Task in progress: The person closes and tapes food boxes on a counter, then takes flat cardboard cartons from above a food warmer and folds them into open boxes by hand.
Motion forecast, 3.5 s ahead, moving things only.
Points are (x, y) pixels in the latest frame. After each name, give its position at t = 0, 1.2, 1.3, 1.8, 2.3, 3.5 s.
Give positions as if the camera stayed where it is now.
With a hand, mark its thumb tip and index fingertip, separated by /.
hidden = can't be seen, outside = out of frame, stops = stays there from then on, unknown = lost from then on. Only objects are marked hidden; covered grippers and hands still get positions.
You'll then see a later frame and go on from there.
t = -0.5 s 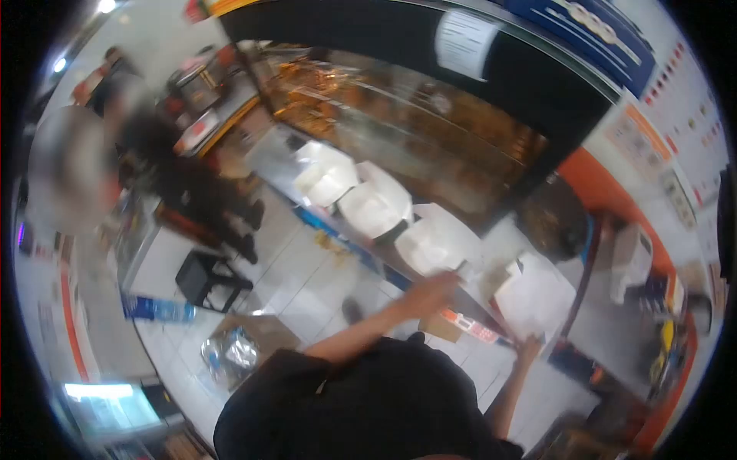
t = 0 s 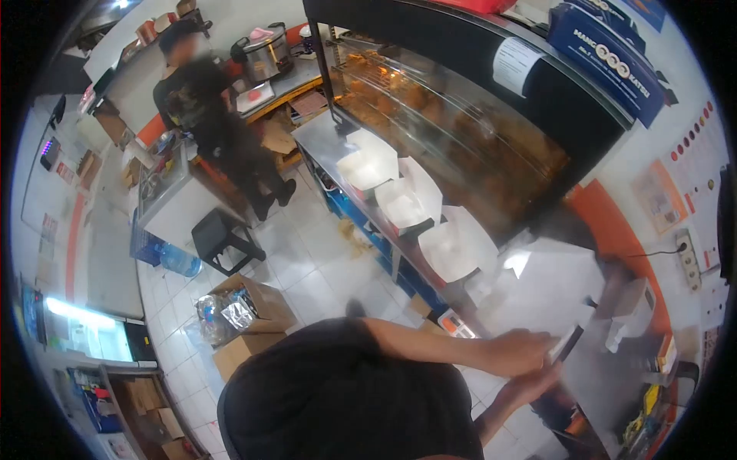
red and green cardboard food carton with white inside: (544, 293) (351, 211) (344, 212) (324, 175) (331, 150) (335, 127)
left hand: (535, 367)/(552, 348) (325, 204)/(341, 198) (325, 194)/(340, 196) (328, 164)/(337, 172) (315, 182)/(326, 175) (320, 133)/(330, 127)
right hand: (555, 372)/(557, 359) (401, 202)/(394, 206) (388, 207)/(387, 211) (317, 205)/(325, 177) (336, 196)/(374, 166) (394, 283)/(404, 279)

